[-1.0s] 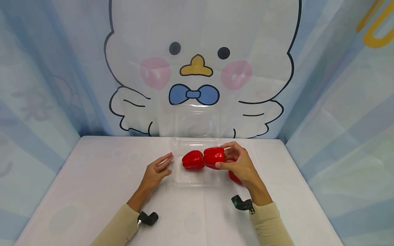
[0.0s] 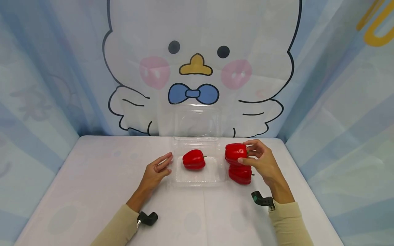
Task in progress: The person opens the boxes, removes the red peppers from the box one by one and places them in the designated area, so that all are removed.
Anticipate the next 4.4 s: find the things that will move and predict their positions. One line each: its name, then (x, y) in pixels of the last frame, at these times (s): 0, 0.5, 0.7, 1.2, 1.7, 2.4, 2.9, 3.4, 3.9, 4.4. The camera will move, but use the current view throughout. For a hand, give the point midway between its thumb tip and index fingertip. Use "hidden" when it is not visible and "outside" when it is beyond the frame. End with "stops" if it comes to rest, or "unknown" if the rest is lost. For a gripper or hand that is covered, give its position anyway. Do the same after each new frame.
red bell pepper: (236, 153) (244, 151) (247, 152) (256, 153) (260, 155) (262, 157) stops
right hand: (242, 150) (251, 149) (253, 148) (261, 149) (266, 151) (268, 153) (267, 153) (268, 152) (274, 147) (270, 139)

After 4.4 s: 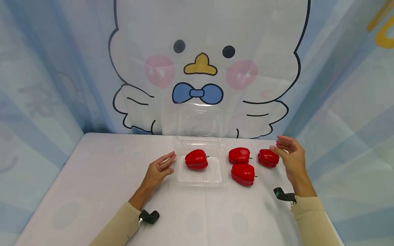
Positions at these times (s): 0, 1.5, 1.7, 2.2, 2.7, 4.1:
right hand: (274, 141) (218, 153) (212, 154) (204, 154) (201, 154) (195, 157)

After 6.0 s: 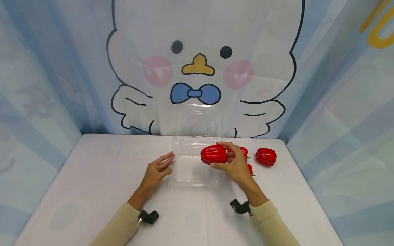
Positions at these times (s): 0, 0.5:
red bell pepper: (214, 154) (229, 155)
right hand: (216, 153) (231, 153)

